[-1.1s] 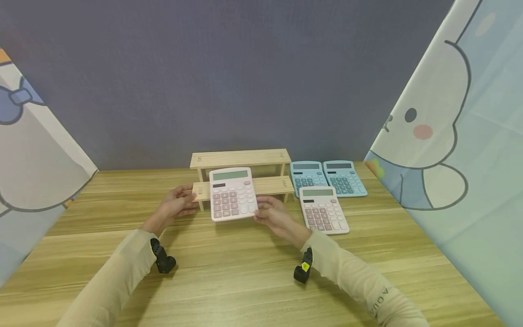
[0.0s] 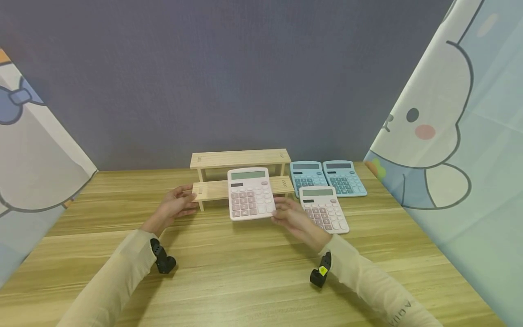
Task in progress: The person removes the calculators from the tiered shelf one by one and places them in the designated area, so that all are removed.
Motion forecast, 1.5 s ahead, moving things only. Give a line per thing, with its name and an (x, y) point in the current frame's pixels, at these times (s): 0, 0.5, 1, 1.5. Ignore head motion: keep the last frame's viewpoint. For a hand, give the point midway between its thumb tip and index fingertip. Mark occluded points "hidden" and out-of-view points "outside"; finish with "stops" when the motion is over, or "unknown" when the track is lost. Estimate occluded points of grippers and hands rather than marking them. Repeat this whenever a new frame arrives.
pink calculator: (251, 193) (263, 193) (276, 193) (290, 193)
right hand: (272, 209) (284, 210) (298, 211) (313, 211)

